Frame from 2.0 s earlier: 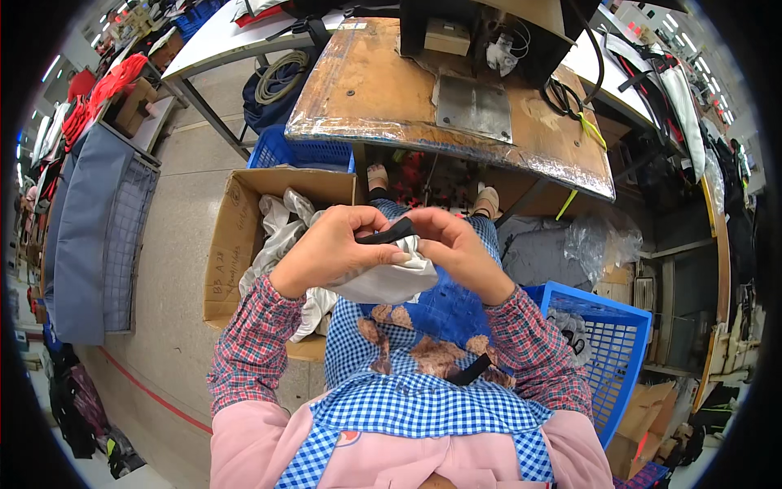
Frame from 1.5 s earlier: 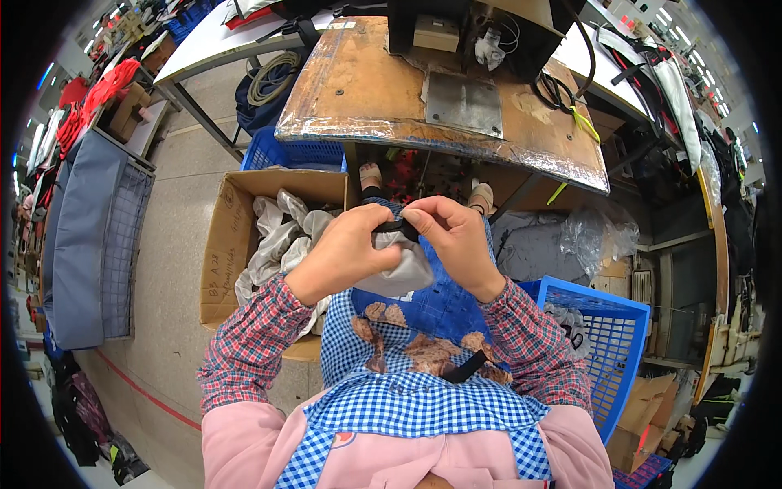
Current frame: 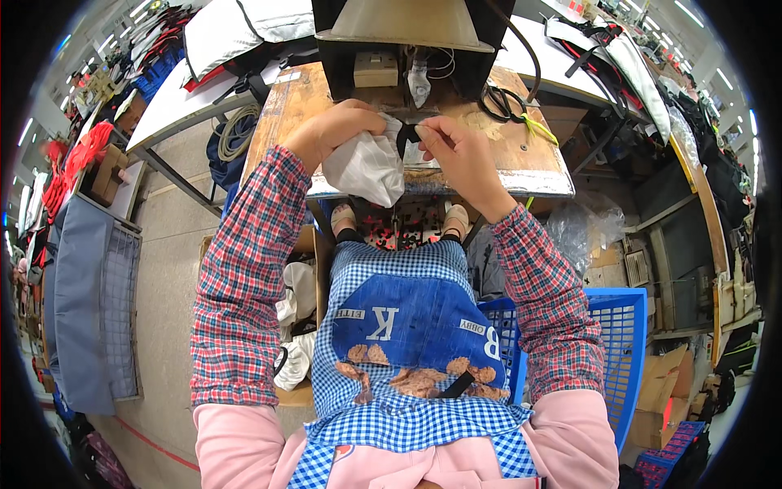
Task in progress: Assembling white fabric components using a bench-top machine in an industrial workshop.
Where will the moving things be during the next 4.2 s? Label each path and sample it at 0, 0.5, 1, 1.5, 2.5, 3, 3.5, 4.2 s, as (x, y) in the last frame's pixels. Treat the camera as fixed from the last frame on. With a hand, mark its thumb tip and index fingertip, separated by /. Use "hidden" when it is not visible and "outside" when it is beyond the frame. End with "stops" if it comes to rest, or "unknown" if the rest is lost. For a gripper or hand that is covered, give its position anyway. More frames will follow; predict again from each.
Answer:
white fabric cover with black trim: (368, 165) (376, 138) (378, 136) (376, 138) (372, 196) (361, 235) (377, 175) (391, 160)
left hand: (378, 127)/(384, 134) (390, 102)/(392, 115) (391, 103)/(394, 113) (383, 107)/(393, 110) (370, 201)/(366, 169) (375, 189)/(384, 190) (393, 129)/(390, 137) (401, 108)/(406, 120)
right hand: (422, 133)/(421, 131) (427, 109)/(424, 111) (427, 105)/(424, 107) (431, 101)/(426, 104) (388, 176)/(381, 180) (408, 179)/(398, 185) (423, 126)/(417, 135) (431, 110)/(425, 116)

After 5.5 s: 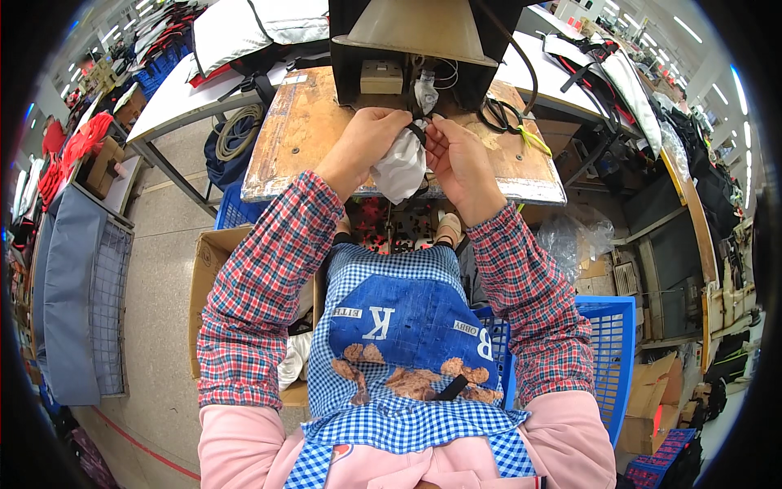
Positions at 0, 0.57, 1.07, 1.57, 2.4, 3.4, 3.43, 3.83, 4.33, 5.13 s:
white fabric cover with black trim: (400, 166) (400, 166) (400, 165) (599, 348) hidden hidden hidden hidden hidden hidden
white fabric cover with black trim: hidden hidden hidden hidden hidden (335, 255) (340, 252) (363, 328) (366, 320) (365, 212)
left hand: (410, 114)/(416, 131) (408, 114)/(415, 127) (409, 113)/(415, 127) (558, 401)/(596, 351) (258, 323)/(240, 317) (301, 277)/(304, 270) (312, 279)/(313, 271) (387, 330)/(377, 282) (404, 307)/(373, 271) (379, 176)/(395, 178)
right hand: (440, 116)/(433, 124) (442, 116)/(437, 122) (450, 123)/(444, 128) (426, 272)/(420, 273) (461, 250)/(456, 255) (356, 284)/(358, 282) (357, 285)/(361, 286) (378, 303)/(366, 300) (400, 275)/(391, 262) (425, 175)/(423, 174)

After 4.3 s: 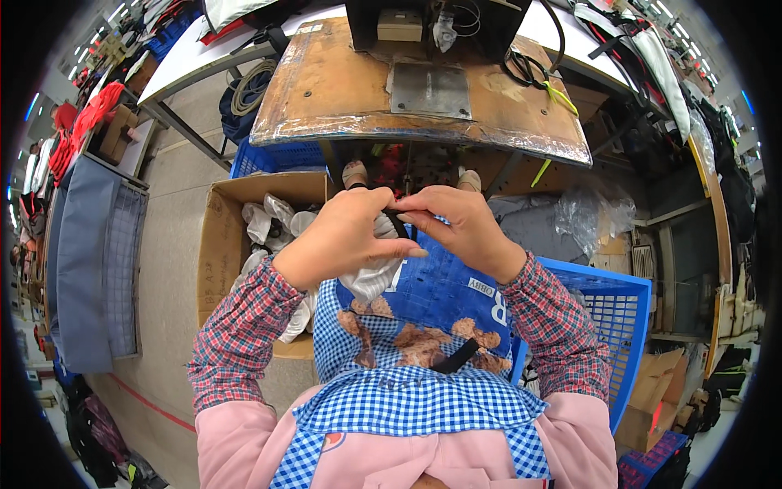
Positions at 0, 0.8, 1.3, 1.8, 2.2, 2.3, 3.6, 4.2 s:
white fabric cover with black trim: (373, 267) (377, 152) (393, 88) (400, 82) (399, 82) (396, 81) (401, 145) (379, 156)
left hand: (415, 255)/(384, 214) (394, 115)/(412, 119) (402, 82)/(415, 61) (414, 77)/(424, 55) (419, 66)/(422, 55) (407, 69)/(414, 51) (392, 137)/(395, 106) (413, 112)/(409, 105)
right hand: (412, 220)/(403, 205) (444, 115)/(442, 115) (453, 62)/(448, 66) (458, 54)/(453, 57) (460, 53)/(453, 55) (459, 51)/(453, 54) (417, 117)/(406, 124) (440, 103)/(437, 117)

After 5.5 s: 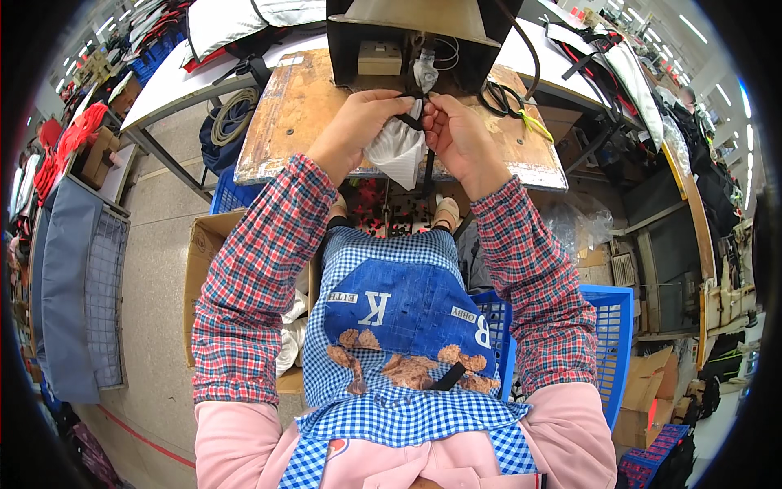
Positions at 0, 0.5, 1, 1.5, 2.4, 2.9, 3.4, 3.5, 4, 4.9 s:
white fabric cover with black trim: (397, 149) (400, 148) (400, 147) (395, 149) (382, 194) (369, 177) (375, 166) (375, 171) (377, 145) (389, 160)
left hand: (408, 100)/(410, 98) (409, 99)/(411, 99) (409, 97)/(412, 97) (404, 101)/(410, 104) (412, 148)/(417, 148) (399, 130)/(399, 132) (407, 118)/(402, 119) (406, 123)/(401, 123) (406, 102)/(398, 103) (421, 113)/(413, 112)
right hand: (436, 96)/(432, 105) (436, 95)/(430, 104) (437, 95)/(431, 103) (444, 99)/(437, 108) (435, 137)/(430, 146) (441, 133)/(433, 131) (439, 151)/(431, 151) (438, 154)/(429, 153) (438, 166)/(428, 165) (436, 164)/(432, 152)

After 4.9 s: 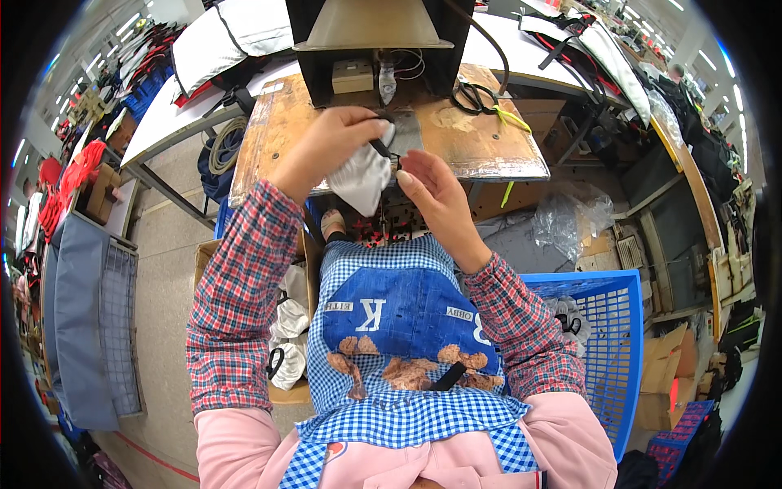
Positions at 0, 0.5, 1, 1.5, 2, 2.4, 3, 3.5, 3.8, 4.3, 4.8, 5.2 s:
white fabric cover with black trim: (363, 175) (519, 282) hidden hidden hidden hidden hidden hidden hidden hidden hidden hidden
white fabric cover with black trim: hidden hidden (290, 321) (297, 320) (266, 298) (284, 296) (306, 323) (335, 315) (325, 326) (334, 272) (332, 186) (349, 157)
left hand: (385, 127)/(381, 127) (349, 260)/(347, 235) (257, 310)/(250, 308) (288, 313)/(277, 316) (250, 287)/(243, 294) (272, 284)/(265, 287) (303, 302)/(296, 263) (323, 298)/(327, 283) (323, 304)/(339, 291) (338, 250)/(351, 237) (341, 152)/(351, 147) (353, 127)/(350, 132)
right hand: (407, 173)/(404, 162) (523, 270)/(520, 256) (490, 266)/(493, 245) (381, 276)/(373, 270) (140, 488)/outside unknown

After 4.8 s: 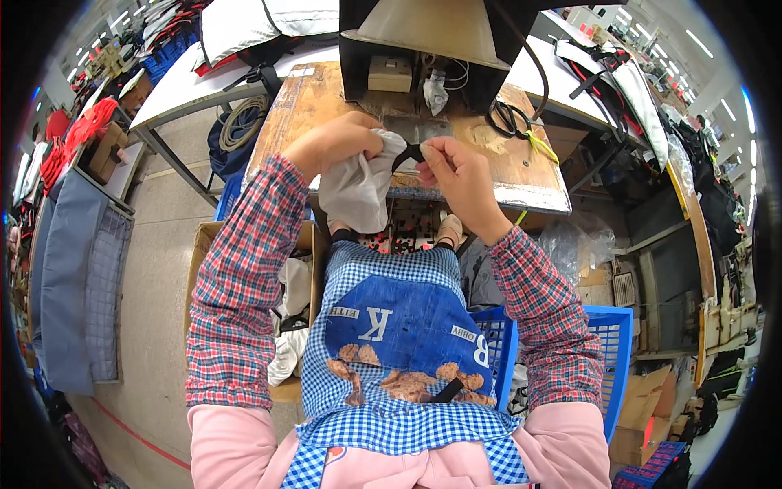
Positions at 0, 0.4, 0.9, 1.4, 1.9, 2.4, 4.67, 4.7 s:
white fabric cover with black trim: (359, 186) (378, 157) (387, 150) (388, 150) (387, 150) (384, 152) (391, 185) (391, 183)
left hand: (375, 152)/(384, 148) (387, 126)/(382, 130) (398, 117)/(396, 120) (405, 113)/(401, 121) (397, 118)/(398, 119) (391, 121)/(407, 113) (412, 134)/(411, 141) (412, 132)/(411, 139)
right hand: (426, 151)/(422, 153) (438, 121)/(432, 126) unknown

